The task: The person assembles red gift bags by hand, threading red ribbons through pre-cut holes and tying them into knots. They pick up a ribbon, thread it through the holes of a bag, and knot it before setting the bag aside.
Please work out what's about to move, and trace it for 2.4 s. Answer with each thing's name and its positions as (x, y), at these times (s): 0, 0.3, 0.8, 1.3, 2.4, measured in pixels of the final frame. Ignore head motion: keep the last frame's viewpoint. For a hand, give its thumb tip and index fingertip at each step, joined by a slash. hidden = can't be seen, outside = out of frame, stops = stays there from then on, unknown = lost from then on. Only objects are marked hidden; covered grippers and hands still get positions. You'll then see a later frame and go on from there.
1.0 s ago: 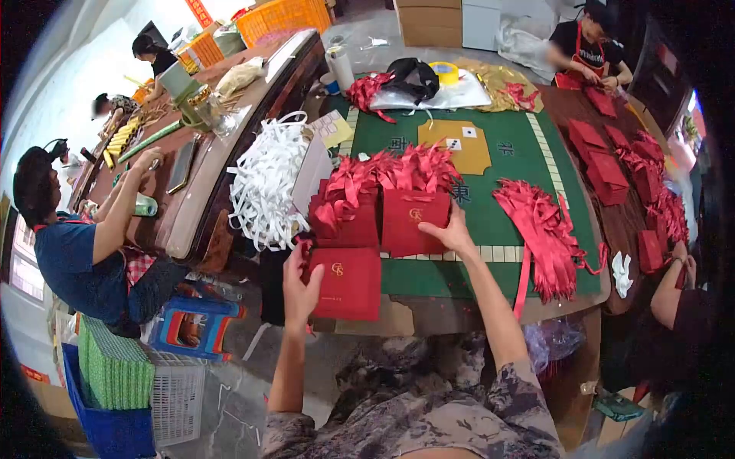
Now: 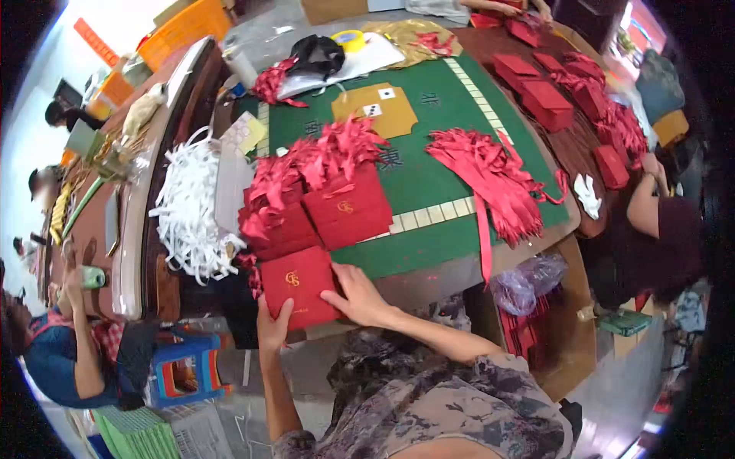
flat red gift bag with gold logo: (299, 286) (301, 287) (327, 271) (436, 250) (436, 249)
stack of flat red gift bags: (299, 290) (300, 292) (314, 291) (341, 277) (336, 273)
left hand: (290, 300)/(276, 287) (291, 300)/(273, 287) (297, 293)/(279, 280) (321, 292)/(303, 277) (394, 292)/(395, 268)
right hand: (323, 293)/(334, 261) (323, 297)/(334, 265) (357, 281)/(363, 263) (468, 260)/(472, 245) (474, 253)/(476, 242)

